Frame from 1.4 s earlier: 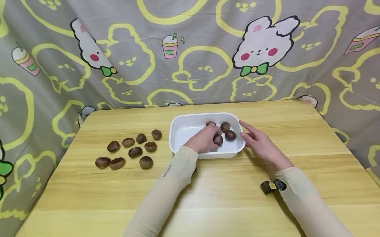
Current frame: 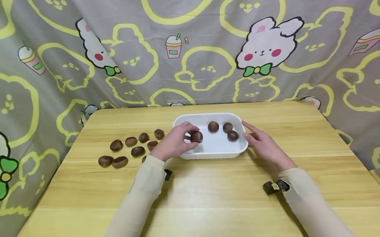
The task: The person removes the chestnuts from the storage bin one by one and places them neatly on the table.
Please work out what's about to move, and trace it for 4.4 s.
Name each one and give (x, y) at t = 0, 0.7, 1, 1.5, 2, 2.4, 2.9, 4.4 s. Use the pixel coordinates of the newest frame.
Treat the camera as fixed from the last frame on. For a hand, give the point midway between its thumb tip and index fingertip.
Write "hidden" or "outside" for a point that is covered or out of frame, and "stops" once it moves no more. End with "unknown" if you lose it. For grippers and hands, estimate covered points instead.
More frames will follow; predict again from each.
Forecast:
brown chestnut: (197, 137) (179, 141) (170, 146) (152, 153) (133, 162) (133, 168) (133, 171) (133, 172)
left hand: (199, 140) (182, 142) (172, 148) (153, 154) (134, 165) (134, 170) (134, 171) (165, 141)

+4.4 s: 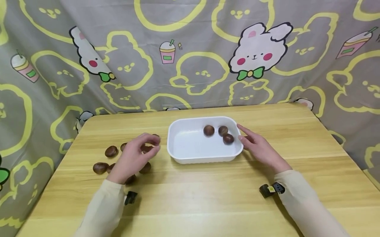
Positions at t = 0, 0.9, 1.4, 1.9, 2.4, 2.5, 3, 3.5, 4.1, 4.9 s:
brown chestnut: (208, 130) (208, 130) (208, 130) (209, 132) (209, 137) (209, 138) (207, 140) (191, 138) (165, 143) (149, 152)
left hand: (160, 145) (203, 134) (207, 132) (211, 134) (211, 138) (211, 138) (209, 140) (193, 139) (167, 144) (149, 153)

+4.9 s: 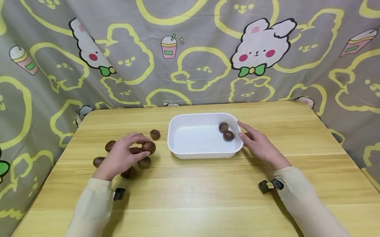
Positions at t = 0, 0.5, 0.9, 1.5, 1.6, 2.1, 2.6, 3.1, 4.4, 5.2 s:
brown chestnut: (149, 147) (141, 155) (117, 164) (112, 177) (114, 179) stops
left hand: (150, 148) (140, 156) (118, 165) (112, 178) (113, 179) (113, 179) (113, 175) (134, 152) (226, 133) (234, 136)

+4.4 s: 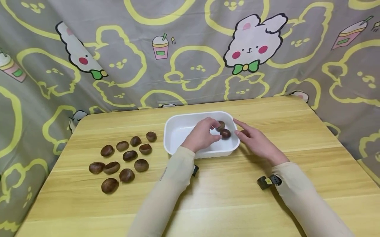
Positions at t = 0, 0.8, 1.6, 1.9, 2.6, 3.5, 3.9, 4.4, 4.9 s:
dark reddish-brown chestnut: (225, 134) (226, 134) (226, 137) (222, 137) (207, 133) (182, 134) (168, 135) (150, 140) (128, 153)
left hand: (222, 132) (230, 134) (228, 139) (224, 139) (210, 135) (184, 136) (170, 137) (152, 142) (129, 154)

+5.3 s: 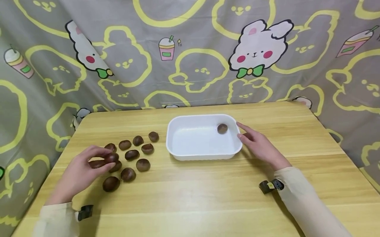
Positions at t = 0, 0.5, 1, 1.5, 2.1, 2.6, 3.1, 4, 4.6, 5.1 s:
dark reddish-brown chestnut: (112, 158) (92, 176) (96, 182) (98, 183) stops
dull brown chestnut: (222, 128) (222, 128) (222, 128) (222, 128) (222, 128) (222, 128) (222, 128) (222, 129) (226, 135) (226, 138)
left hand: (111, 160) (92, 177) (97, 184) (99, 183) (106, 156) (155, 134) (207, 132) (223, 132) (227, 135) (228, 138)

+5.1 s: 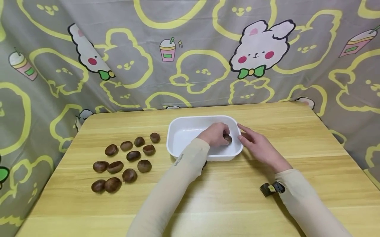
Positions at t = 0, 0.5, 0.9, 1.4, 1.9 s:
dull brown chestnut: (227, 139) (219, 133) (201, 123) (170, 119) (148, 121)
left hand: (229, 139) (222, 134) (203, 124) (172, 120) (150, 120)

